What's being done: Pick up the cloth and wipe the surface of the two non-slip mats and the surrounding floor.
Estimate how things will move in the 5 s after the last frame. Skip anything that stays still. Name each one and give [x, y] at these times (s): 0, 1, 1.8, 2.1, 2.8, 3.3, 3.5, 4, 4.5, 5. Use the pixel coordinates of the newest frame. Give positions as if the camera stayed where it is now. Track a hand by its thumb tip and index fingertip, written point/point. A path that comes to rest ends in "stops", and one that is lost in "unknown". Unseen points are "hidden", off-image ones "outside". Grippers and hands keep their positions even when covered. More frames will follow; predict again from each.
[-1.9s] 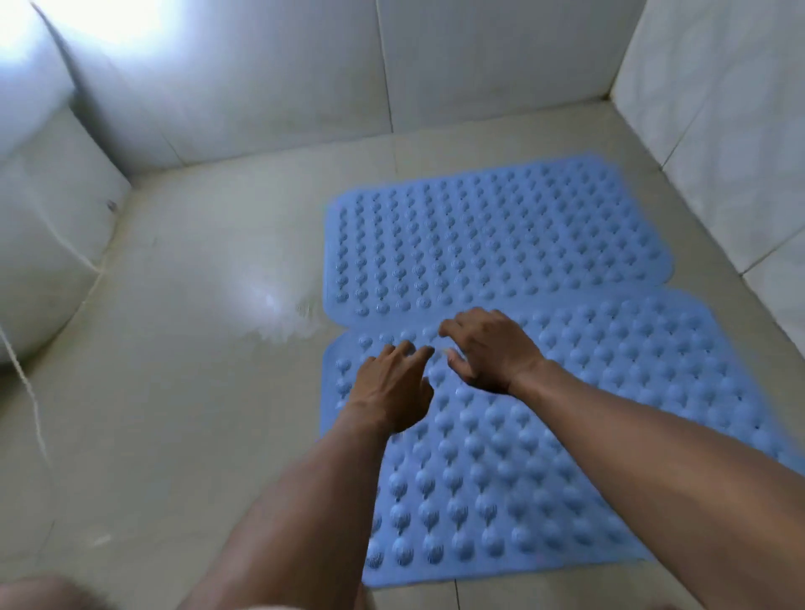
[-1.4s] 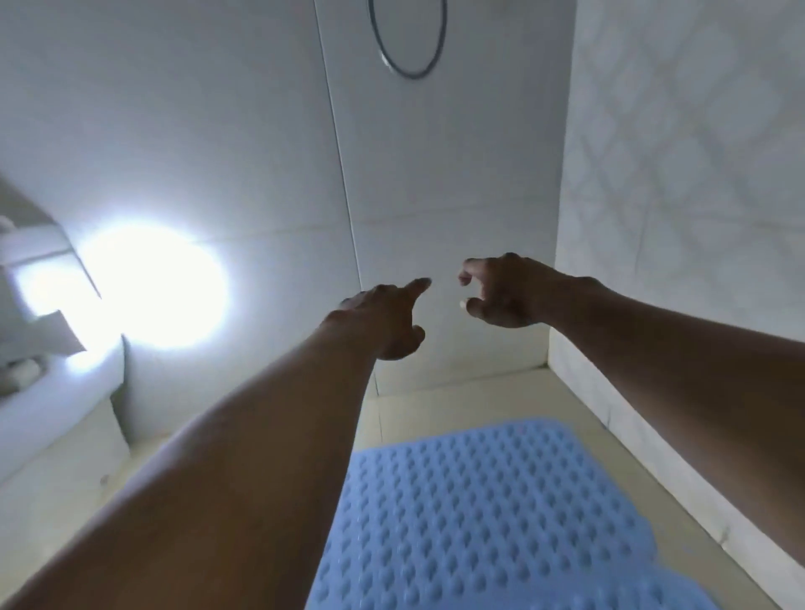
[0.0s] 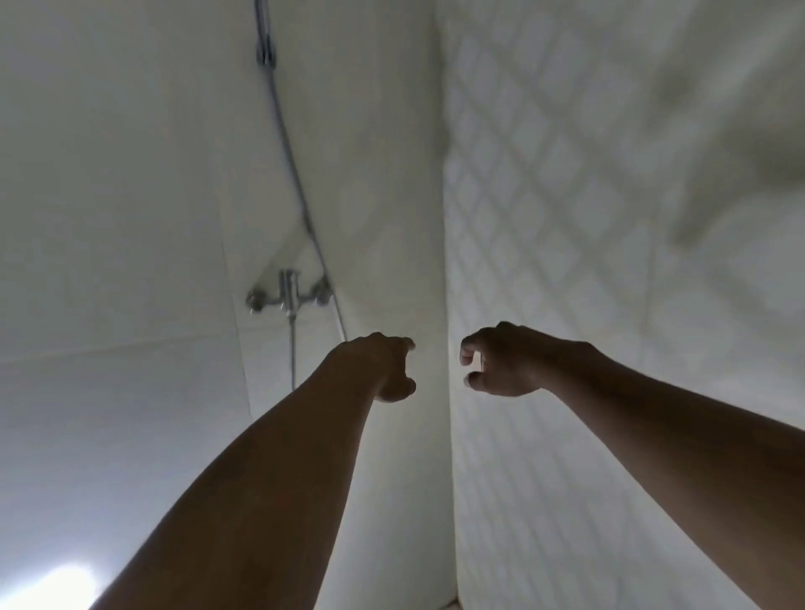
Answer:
purple and dark grey cloth: hidden hidden hidden hidden hidden hidden hidden outside [573, 350] [301, 374]

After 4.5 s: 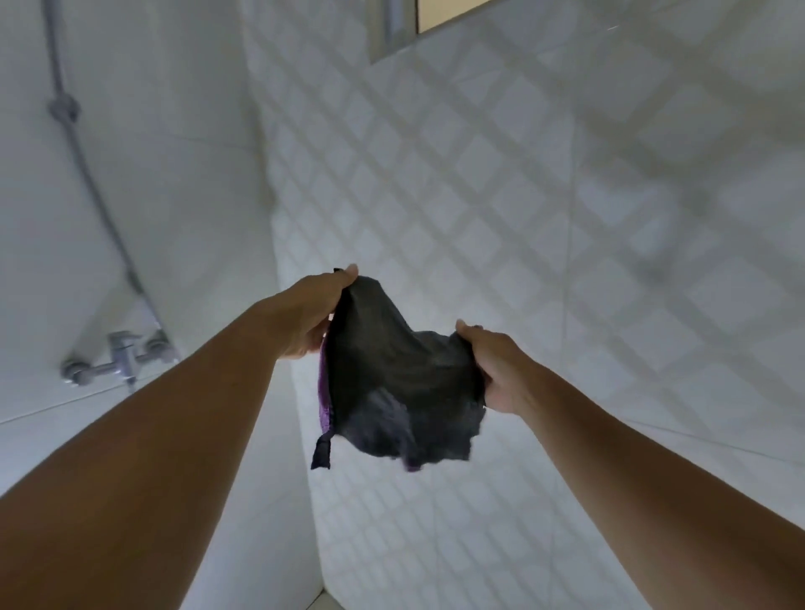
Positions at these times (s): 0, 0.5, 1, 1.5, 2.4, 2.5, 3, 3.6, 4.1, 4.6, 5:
purple and dark grey cloth: [398, 384] [235, 435] [61, 478] [11, 483] outside outside [18, 461] outside outside outside outside
left hand: [361, 270]/[365, 297] [144, 347]/[142, 371] outside outside outside outside outside outside outside outside outside
right hand: [449, 330]/[441, 345] [279, 377]/[298, 360] [88, 394]/[113, 385] [71, 421]/[97, 408] [29, 404]/outside [12, 402]/outside [29, 416]/[29, 428] [22, 603]/[16, 608] outside outside outside

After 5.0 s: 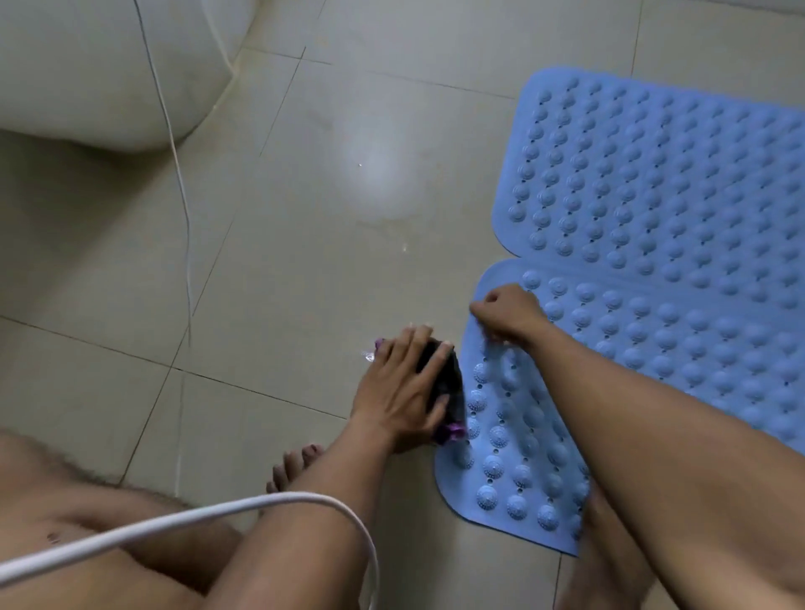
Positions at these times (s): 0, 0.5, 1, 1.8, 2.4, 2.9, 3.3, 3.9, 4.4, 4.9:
purple and dark grey cloth: [434, 389] [436, 333] [467, 210] [481, 112] [485, 88] [628, 56] [682, 66] [695, 58] outside outside
left hand: [443, 402]/[441, 346] [471, 352]/[465, 310] [500, 217]/[493, 177] [507, 109]/[486, 81] [518, 83]/[492, 84] [647, 74]/[655, 55] [693, 90]/[708, 69] [654, 142]/[663, 109] [716, 176]/[731, 147] [781, 251]/[790, 215]
right hand: [478, 311]/[481, 324] [519, 286]/[516, 279] [545, 199]/[550, 184] [559, 154]/[575, 138] [574, 147]/[606, 135] [584, 138]/[601, 126] [679, 174]/[708, 169] [676, 76]/[675, 62] outside outside

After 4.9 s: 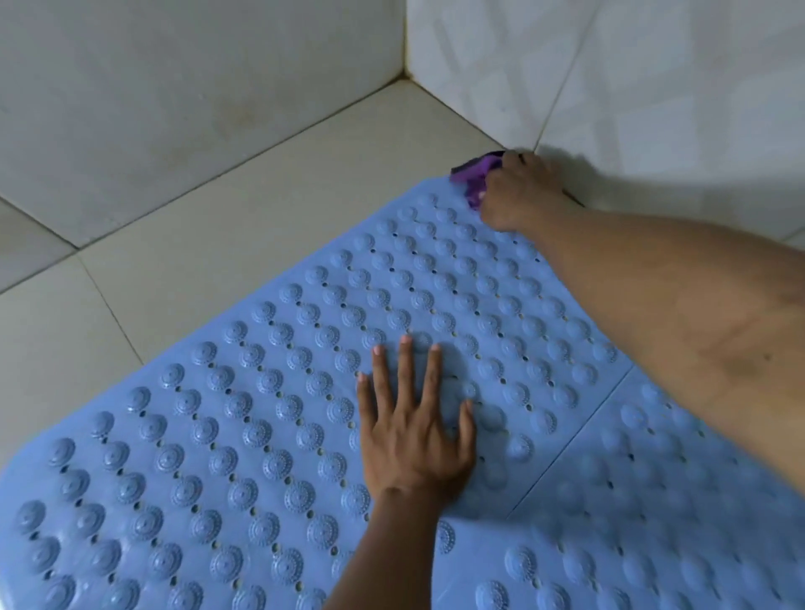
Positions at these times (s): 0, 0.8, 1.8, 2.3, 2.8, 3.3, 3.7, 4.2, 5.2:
purple and dark grey cloth: [488, 177] [784, 386] outside outside outside outside outside outside outside
left hand: [463, 402]/[430, 349] [607, 499]/[601, 425] outside outside outside outside outside outside outside
right hand: [487, 203]/[499, 182] outside/[798, 417] outside outside outside outside outside outside outside

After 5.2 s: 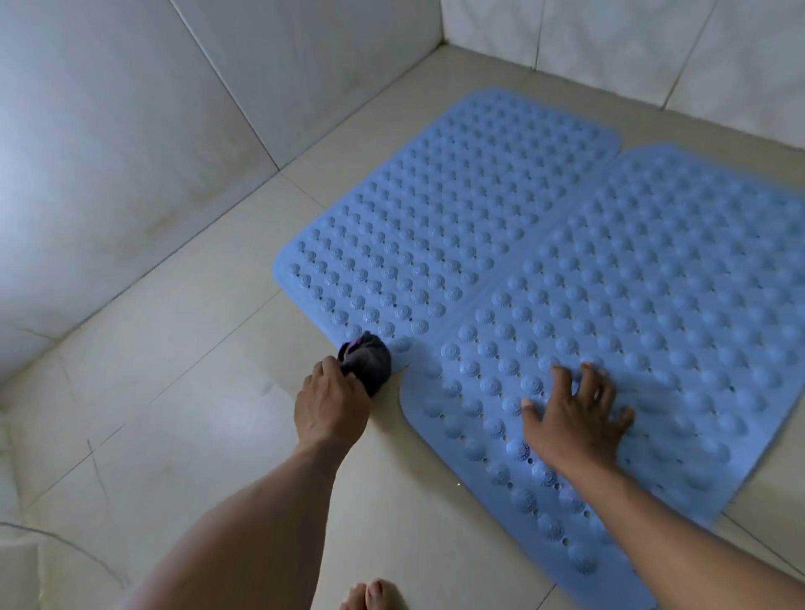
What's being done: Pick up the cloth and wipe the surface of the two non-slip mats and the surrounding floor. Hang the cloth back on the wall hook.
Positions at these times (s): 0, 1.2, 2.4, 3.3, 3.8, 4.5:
purple and dark grey cloth: [364, 363] [686, 225] outside hidden hidden hidden
left hand: [343, 374]/[340, 378] [639, 159]/[629, 133] outside unknown
right hand: [531, 405]/[555, 375] [769, 138]/outside outside unknown

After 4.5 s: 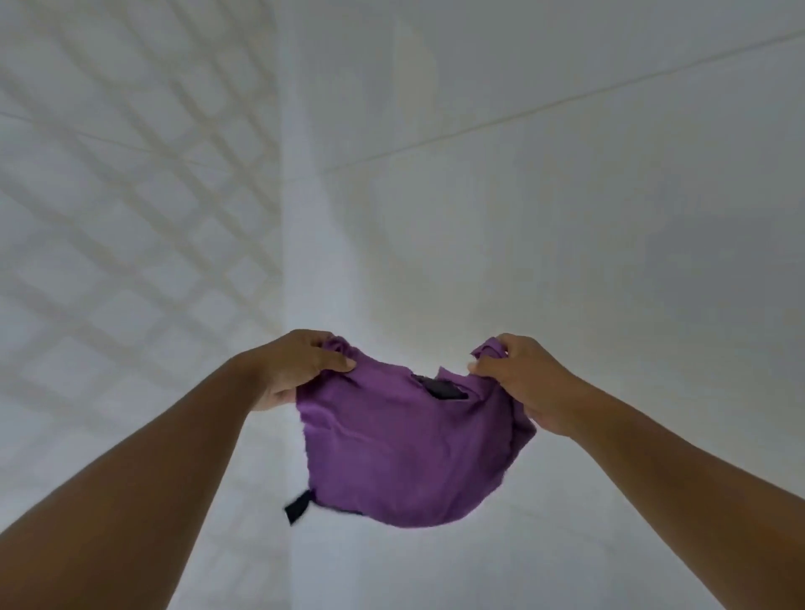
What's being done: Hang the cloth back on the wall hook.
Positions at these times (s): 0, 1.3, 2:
purple and dark grey cloth: [409, 440] outside outside
left hand: [351, 370]/[355, 366] [796, 338]/[803, 308] outside
right hand: [465, 367]/[471, 365] outside outside

